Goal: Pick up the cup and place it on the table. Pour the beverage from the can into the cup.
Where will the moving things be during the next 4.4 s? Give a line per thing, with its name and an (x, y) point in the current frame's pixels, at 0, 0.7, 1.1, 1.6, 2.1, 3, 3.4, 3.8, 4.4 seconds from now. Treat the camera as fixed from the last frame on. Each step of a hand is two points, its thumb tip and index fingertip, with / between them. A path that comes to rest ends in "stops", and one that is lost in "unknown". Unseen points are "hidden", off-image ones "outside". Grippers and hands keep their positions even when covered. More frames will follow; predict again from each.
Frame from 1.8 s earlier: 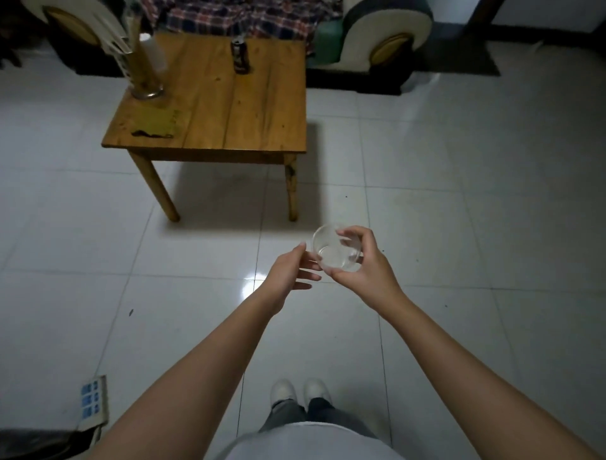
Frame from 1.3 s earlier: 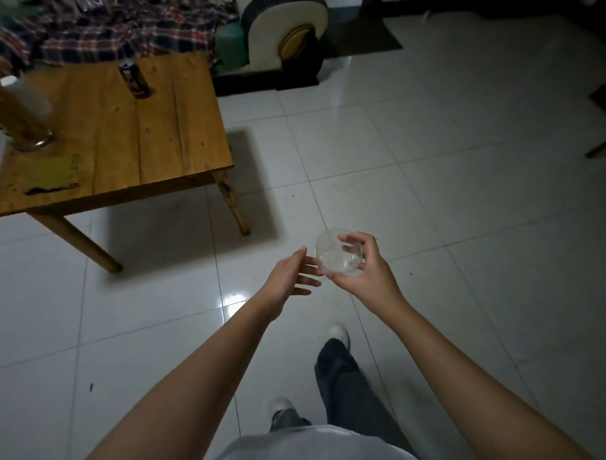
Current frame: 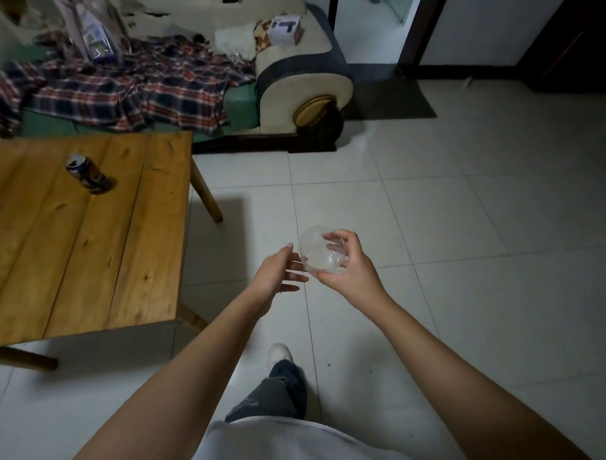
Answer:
clear plastic cup: (322, 250) (266, 131) (231, 90) (144, 112) (69, 128) (71, 192) (87, 209) (88, 209) (90, 213)
left hand: (290, 244)/(308, 261) (242, 136)/(257, 150) (210, 103)/(226, 109) (131, 138)/(150, 141) (61, 156)/(80, 151) (51, 206)/(65, 200) (74, 221)/(78, 210) (79, 223)/(78, 216) (109, 202)/(77, 225)
right hand: (308, 271)/(328, 236) (260, 146)/(267, 120) (233, 104)/(228, 83) (152, 123)/(134, 106) (79, 138)/(56, 124) (82, 195)/(60, 190) (97, 211)/(75, 207) (105, 208)/(77, 204) (104, 181)/(97, 169)

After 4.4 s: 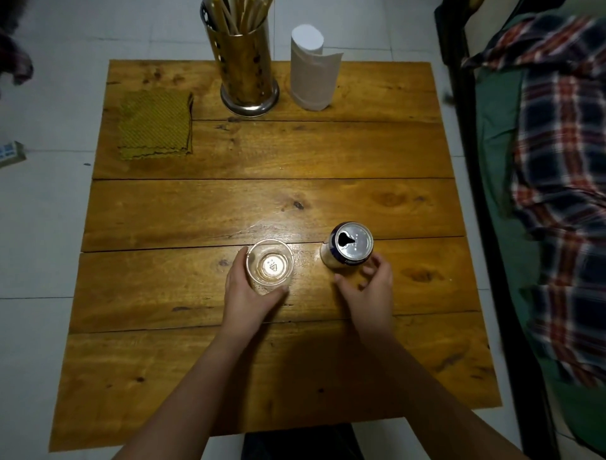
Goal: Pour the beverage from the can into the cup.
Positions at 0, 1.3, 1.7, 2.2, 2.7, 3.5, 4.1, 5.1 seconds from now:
clear plastic cup: (270, 264) (277, 250) (304, 275) (318, 291) (318, 288) (310, 278) (312, 283) (308, 294)
blue Pepsi can: (347, 247) (438, 202) (465, 231) (518, 228) (534, 194) (514, 201) (524, 207) (525, 217)
left hand: (290, 290)/(251, 248) (308, 287)/(259, 200) (334, 320)/(286, 208) (350, 340)/(301, 225) (349, 336)/(301, 221) (342, 326)/(292, 219) (351, 324)/(297, 217) (343, 337)/(293, 230)
right hand: (334, 275)/(366, 250) (401, 264)/(449, 123) (443, 304)/(496, 129) (507, 306)/(569, 108) (527, 277)/outside (505, 284)/(558, 55) (508, 287)/(570, 58) (510, 292)/(563, 78)

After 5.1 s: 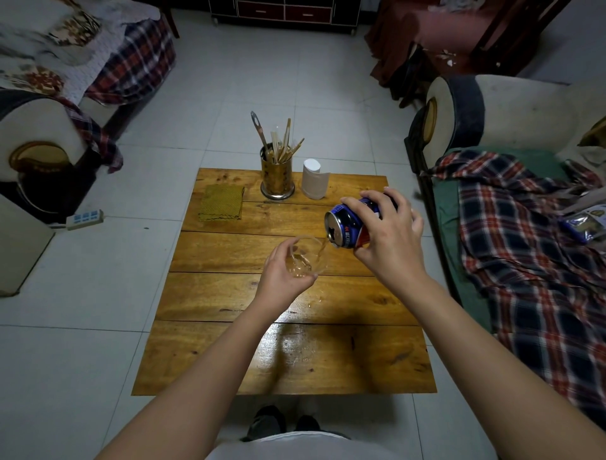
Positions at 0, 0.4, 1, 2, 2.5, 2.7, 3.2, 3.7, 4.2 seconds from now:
clear plastic cup: (306, 258) (305, 258) (305, 258) (305, 258) (305, 259) (303, 258) (292, 255) (285, 256) (281, 266)
blue Pepsi can: (352, 223) (351, 223) (350, 222) (347, 222) (347, 223) (349, 224) (353, 231) (353, 246) (341, 259)
left hand: (317, 274)/(302, 236) (317, 274)/(301, 237) (316, 275)/(301, 238) (315, 275)/(300, 239) (315, 276)/(300, 240) (315, 273)/(297, 238) (307, 269)/(288, 237) (299, 265)/(280, 240) (292, 276)/(275, 253)
right hand: (356, 244)/(347, 198) (356, 244)/(347, 197) (355, 243)/(345, 197) (353, 244)/(342, 197) (355, 245)/(342, 197) (355, 245)/(344, 199) (338, 256)/(352, 208) (335, 261)/(358, 224) (326, 270)/(348, 243)

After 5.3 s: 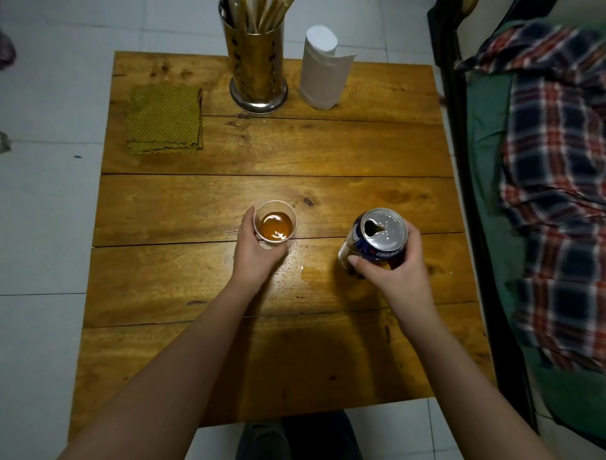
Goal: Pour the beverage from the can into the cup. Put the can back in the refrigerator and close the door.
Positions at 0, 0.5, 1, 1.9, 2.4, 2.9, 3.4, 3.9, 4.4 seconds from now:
blue Pepsi can: (374, 243) (417, 230) (468, 292) hidden hidden hidden hidden hidden hidden
left hand: (292, 244)/(255, 207) (254, 232)/(257, 221) (296, 267)/(355, 288) outside unknown
right hand: (348, 261)/(384, 215) (379, 259)/(441, 180) (415, 362)/(490, 199) unknown

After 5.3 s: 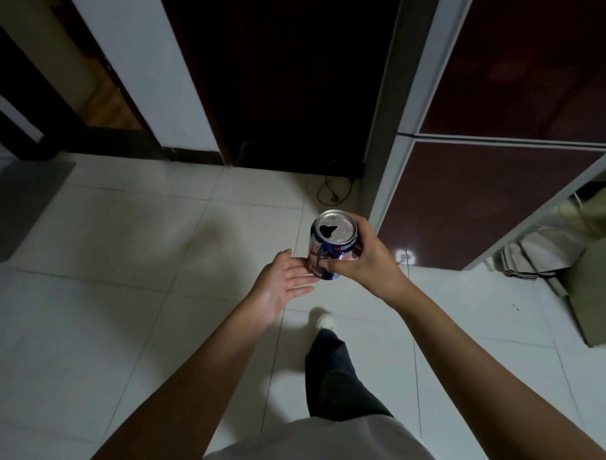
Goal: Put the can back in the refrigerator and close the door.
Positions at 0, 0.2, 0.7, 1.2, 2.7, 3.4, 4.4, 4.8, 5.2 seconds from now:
blue Pepsi can: (332, 245) (336, 183) (345, 114) (354, 88) (432, 105) (442, 153) outside outside outside
maroon upper refrigerator door: (521, 71) (521, 71) (521, 71) (521, 71) (601, 78) (598, 109) outside outside outside
left hand: (291, 251)/(312, 264) (300, 194)/(317, 205) (315, 129)/(328, 137) (329, 100)/(338, 104) (423, 83)/(410, 90) (434, 137)/(436, 137) (537, 256)/(576, 239) outside outside
right hand: (319, 266)/(333, 218) (323, 196)/(337, 157) (333, 120)/(348, 91) (339, 93)/(362, 68) (412, 106)/(455, 90) (421, 150)/(469, 143) (578, 301)/outside outside outside

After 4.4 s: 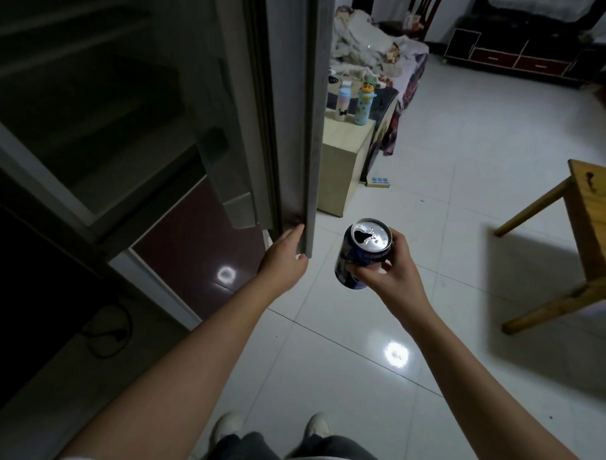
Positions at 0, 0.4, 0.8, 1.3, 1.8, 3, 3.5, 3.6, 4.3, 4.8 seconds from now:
blue Pepsi can: (363, 253) (456, 233) (482, 207) (431, 172) (351, 103) (299, 110) (293, 119) (290, 115) (294, 135) (294, 135)
maroon upper refrigerator door: (270, 123) (310, 96) (322, 75) (318, 76) (313, 55) (314, 50) (308, 49) (306, 48) (314, 55) (307, 74)
left hand: (302, 252)/(301, 221) (365, 238)/(365, 196) (386, 210)/(385, 179) (295, 198)/(299, 163) (290, 194)/(306, 154) (277, 181)/(295, 147) (278, 185)/(284, 149) (278, 186)/(282, 149) (302, 202)/(307, 172) (273, 219)/(269, 179)
right hand: (349, 268)/(369, 228) (410, 259)/(435, 223) (436, 246)/(462, 213) (397, 222)/(419, 188) (356, 177)/(379, 147) (309, 152)/(334, 136) (300, 161)/(321, 144) (302, 157)/(319, 139) (389, 174)/(403, 152) (366, 157)/(386, 114)

